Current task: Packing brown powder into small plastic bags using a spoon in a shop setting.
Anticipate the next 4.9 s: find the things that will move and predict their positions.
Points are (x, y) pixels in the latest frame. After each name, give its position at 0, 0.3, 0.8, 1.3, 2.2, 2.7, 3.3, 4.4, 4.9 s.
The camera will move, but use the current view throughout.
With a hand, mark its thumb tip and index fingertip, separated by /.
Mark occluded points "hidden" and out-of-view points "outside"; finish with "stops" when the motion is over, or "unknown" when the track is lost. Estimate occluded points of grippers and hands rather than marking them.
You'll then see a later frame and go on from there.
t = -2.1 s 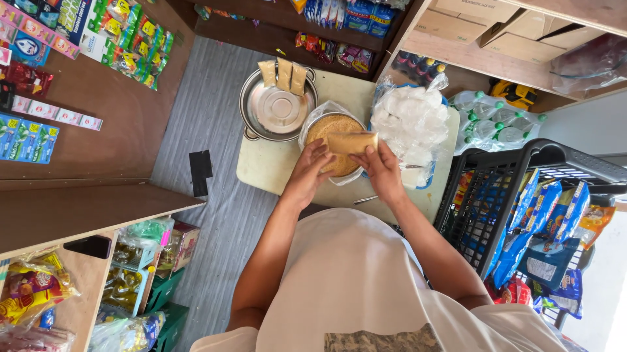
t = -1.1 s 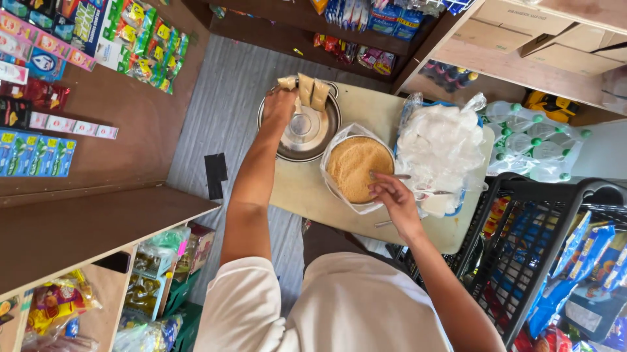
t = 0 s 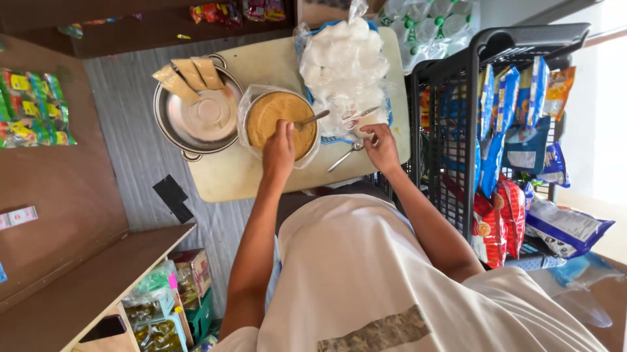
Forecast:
small clear plastic bag: (362, 127) (362, 127) (367, 130) (367, 132) (336, 130) (305, 144) (288, 141) (282, 157) (290, 164)
left hand: (291, 126)/(289, 125) (299, 154)/(311, 137) (305, 153)/(301, 143) (307, 153)/(304, 146) (335, 143)/(328, 129) (278, 138)/(275, 135) (242, 143)/(239, 141) (283, 165)/(279, 157) (282, 184)/(283, 185)
right hand: (367, 140)/(363, 128) (367, 143)/(364, 128) (371, 135)/(369, 130) (373, 137)/(373, 133) (349, 123)/(347, 127) (332, 151)/(330, 150) (335, 139)/(331, 135) (297, 165)/(292, 145) (302, 147)/(303, 142)

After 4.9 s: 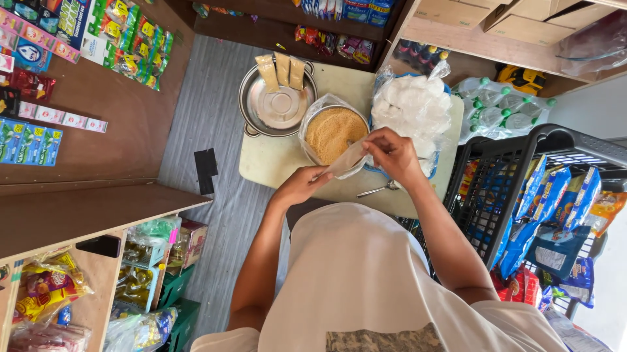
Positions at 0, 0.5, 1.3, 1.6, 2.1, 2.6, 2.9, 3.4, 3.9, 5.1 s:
small clear plastic bag: (347, 159) (339, 155) (337, 155) (337, 158) (326, 151) (315, 154) (314, 153) (314, 152) (322, 145) (320, 147)
metal scooping spoon: hidden hidden hidden hidden (362, 142) (364, 143) (353, 142) (356, 134) (369, 125) (360, 118)
left hand: (332, 177)/(330, 178) (337, 177)/(325, 138) (345, 159)/(339, 143) (345, 164)/(339, 145) (332, 155)/(325, 145) (324, 156)/(315, 147) (324, 155)/(315, 144) (323, 154)/(314, 142) (329, 148)/(322, 136) (331, 145)/(322, 141)
right hand: (365, 148)/(367, 143) (358, 143)/(359, 140) (345, 158)/(349, 150) (343, 168)/(341, 150) (359, 145)/(360, 139) (370, 147)/(374, 140) (355, 143)/(355, 138) (357, 128)/(356, 129) (395, 112)/(387, 117) (368, 120)/(365, 116)

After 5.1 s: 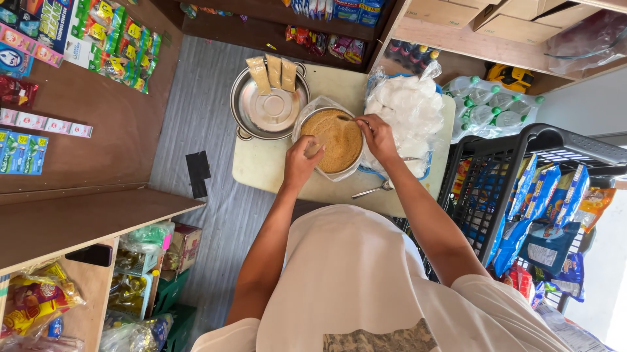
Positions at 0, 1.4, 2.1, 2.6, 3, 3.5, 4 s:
metal scooping spoon: (353, 119) (328, 146) (350, 145) (356, 142) (358, 131) (326, 147) (358, 134)
right hand: (360, 121)/(358, 118) (333, 148)/(331, 143) (353, 140)/(352, 141) (376, 132)/(370, 136) (385, 116)/(376, 121) (334, 149)/(331, 145) (363, 134)/(362, 131)

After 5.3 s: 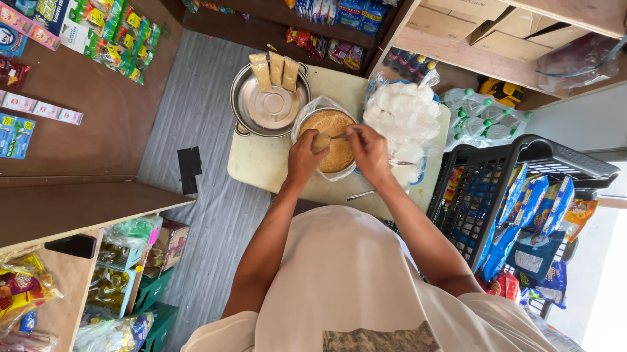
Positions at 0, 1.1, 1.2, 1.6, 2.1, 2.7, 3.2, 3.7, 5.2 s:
metal scooping spoon: (337, 136) (352, 150) (355, 148) (364, 126) (331, 140) (353, 118) (351, 139) (361, 124) (359, 124)
right hand: (352, 130)/(348, 129) (361, 141)/(356, 147) (369, 139)/(362, 143) (393, 115)/(384, 117) (342, 134)/(340, 131) (364, 119)/(361, 115) (355, 133)/(353, 136) (388, 113)/(379, 116) (380, 122)/(374, 121)

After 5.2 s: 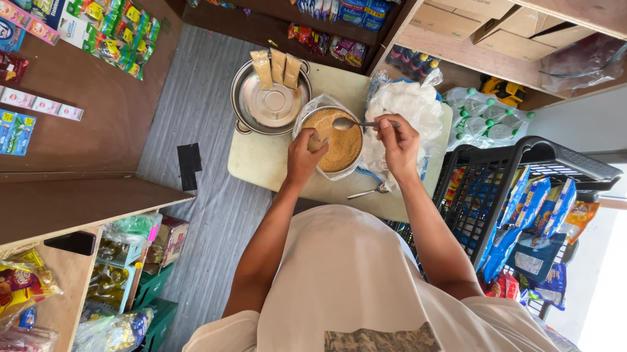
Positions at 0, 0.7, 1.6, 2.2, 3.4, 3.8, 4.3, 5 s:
metal scooping spoon: (361, 124) (344, 144) (361, 127) (346, 133) (369, 126) (353, 127) (356, 125) (356, 140)
left hand: (326, 142)/(315, 134) (324, 134)/(312, 131) (336, 142)/(323, 132) (335, 140)/(320, 129) (336, 140)/(324, 132) (336, 144)/(324, 131) (336, 141)/(323, 129) (319, 128)/(334, 106)
right hand: (381, 122)/(375, 121) (350, 137)/(349, 138) (392, 113)/(383, 118) (359, 136)/(355, 134) (398, 116)/(389, 119) (373, 113)/(366, 117) (372, 125)/(369, 123) (351, 147)/(355, 128)

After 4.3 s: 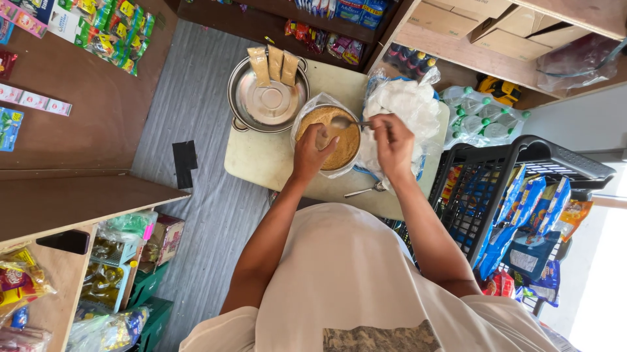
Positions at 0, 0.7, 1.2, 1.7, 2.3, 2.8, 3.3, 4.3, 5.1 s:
small clear plastic bag: (323, 140) (322, 137) (352, 122) (353, 131) (353, 130) (354, 130) (357, 137) (337, 145) (335, 142)
metal scooping spoon: (358, 123) (357, 139) hidden hidden hidden hidden hidden (364, 138) hidden
left hand: (337, 139)/(324, 127) (321, 126)/(336, 104) (354, 141)/(346, 110) (347, 140)/(351, 134) (345, 139)/(348, 126) (348, 145)/(348, 130) (353, 157)/(358, 148) (330, 143)/(331, 135) (336, 148)/(333, 134)
right hand: (374, 124)/(370, 122) (352, 146)/(356, 127) (353, 135)/(354, 134) (357, 136)/(358, 134) (358, 134)/(356, 131) (359, 133)/(354, 127) (359, 137)/(354, 124) (351, 166)/(343, 148) (351, 148)/(351, 132)

